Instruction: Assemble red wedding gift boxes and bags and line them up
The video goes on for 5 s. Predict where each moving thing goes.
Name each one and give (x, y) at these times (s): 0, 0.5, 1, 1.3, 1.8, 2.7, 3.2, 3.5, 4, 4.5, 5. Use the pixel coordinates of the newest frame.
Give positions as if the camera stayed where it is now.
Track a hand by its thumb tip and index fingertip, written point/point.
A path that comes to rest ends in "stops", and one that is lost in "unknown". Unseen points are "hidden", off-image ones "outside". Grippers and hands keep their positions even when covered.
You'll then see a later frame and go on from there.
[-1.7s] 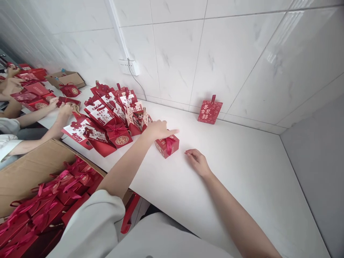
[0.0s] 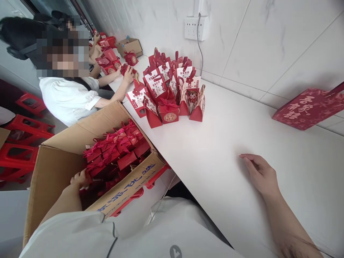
red gift box with bow and gold handle: (169, 111) (169, 111) (169, 111) (168, 111) (202, 149) (238, 148) (237, 148) (237, 148) (237, 148) (236, 147) (239, 147)
right hand: (246, 159)/(241, 158) (244, 157)/(239, 156) (244, 155)/(238, 155) (245, 154)/(238, 153) (246, 153)/(239, 152) (308, 141)/(299, 134) (252, 140)/(247, 135) (252, 140)/(247, 135) (252, 141)/(247, 135) (251, 140)/(246, 136) (278, 138)/(273, 154)

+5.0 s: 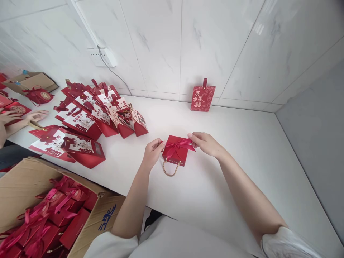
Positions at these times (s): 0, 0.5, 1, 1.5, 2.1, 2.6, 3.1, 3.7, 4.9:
left hand: (166, 141)/(163, 150) (169, 139)/(169, 138) (177, 145)/(175, 145) (177, 146)/(175, 145) (176, 146)/(174, 146) (176, 146)/(175, 145) (177, 146)/(174, 146) (170, 142)/(167, 150) (167, 141)/(165, 150)
right hand: (190, 135)/(195, 145) (184, 144)/(188, 145) (174, 157)/(171, 159) (174, 157)/(172, 162) (169, 162)/(168, 164) (188, 145)/(191, 150) (192, 141)/(195, 146) (183, 141)/(191, 147) (187, 138)/(193, 147)

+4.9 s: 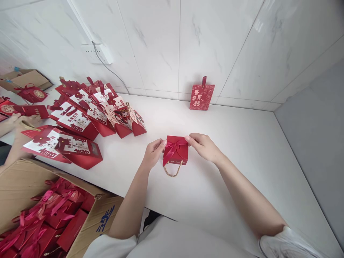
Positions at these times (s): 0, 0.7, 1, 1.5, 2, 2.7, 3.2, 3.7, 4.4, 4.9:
left hand: (166, 141)/(164, 150) (164, 142)/(158, 151) (164, 143)/(158, 152) (171, 148)/(169, 147) (178, 145)/(176, 147) (179, 147)/(177, 148) stops
right hand: (186, 138)/(192, 147) (186, 138)/(194, 147) (185, 138)/(189, 143) (179, 162)/(180, 167) (176, 161)/(176, 166) (178, 166)/(179, 172) (182, 159)/(187, 161) (190, 132)/(193, 138) (189, 134)/(193, 138) (182, 164)/(182, 168)

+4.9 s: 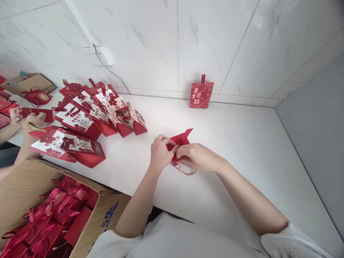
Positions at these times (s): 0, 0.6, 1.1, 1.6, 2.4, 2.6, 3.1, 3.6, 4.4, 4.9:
left hand: (177, 146)/(177, 147) (179, 145)/(178, 147) (167, 145)/(165, 157) (167, 146)/(165, 153) (169, 149)/(166, 159) (168, 149)/(165, 159) (176, 148)/(177, 148) (177, 148)/(177, 149) (177, 149)/(177, 150) (170, 146)/(175, 144)
right hand: (182, 161)/(182, 164) (180, 166)/(183, 169) (188, 130)/(192, 140) (188, 147)/(193, 152) (184, 140)/(192, 148) (184, 140)/(191, 148) (177, 170)/(177, 165) (182, 166)/(178, 172) (176, 164)/(177, 165) (185, 143)/(193, 151)

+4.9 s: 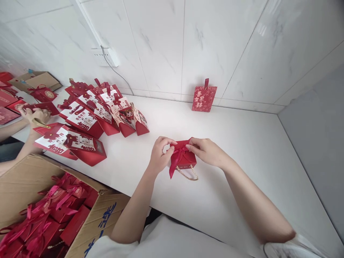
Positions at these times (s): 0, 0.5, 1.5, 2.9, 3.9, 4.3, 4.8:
left hand: (172, 147)/(177, 146) (179, 152)/(181, 152) (170, 150)/(169, 160) (167, 150)/(165, 160) (180, 147)/(176, 147) (180, 146)/(174, 147) (185, 146)/(181, 143)
right hand: (188, 145)/(195, 153) (187, 145)/(194, 154) (190, 144)/(194, 152) (190, 145)/(200, 151) (177, 166)/(185, 176) (178, 168)/(185, 177) (197, 150)/(201, 161)

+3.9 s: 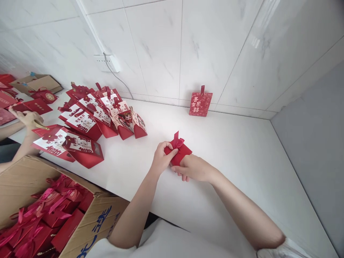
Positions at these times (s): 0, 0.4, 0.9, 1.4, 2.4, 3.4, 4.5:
left hand: (177, 149)/(173, 150) (177, 149)/(170, 150) (181, 149)/(178, 146) (181, 151)/(181, 150) (169, 146)/(165, 157) (168, 148)/(164, 157) (167, 151)/(164, 160)
right hand: (173, 168)/(181, 178) (175, 170)/(181, 179) (193, 153)/(197, 163) (186, 141)/(183, 133) (184, 141)/(190, 149) (188, 148)/(197, 154) (190, 149)/(198, 156)

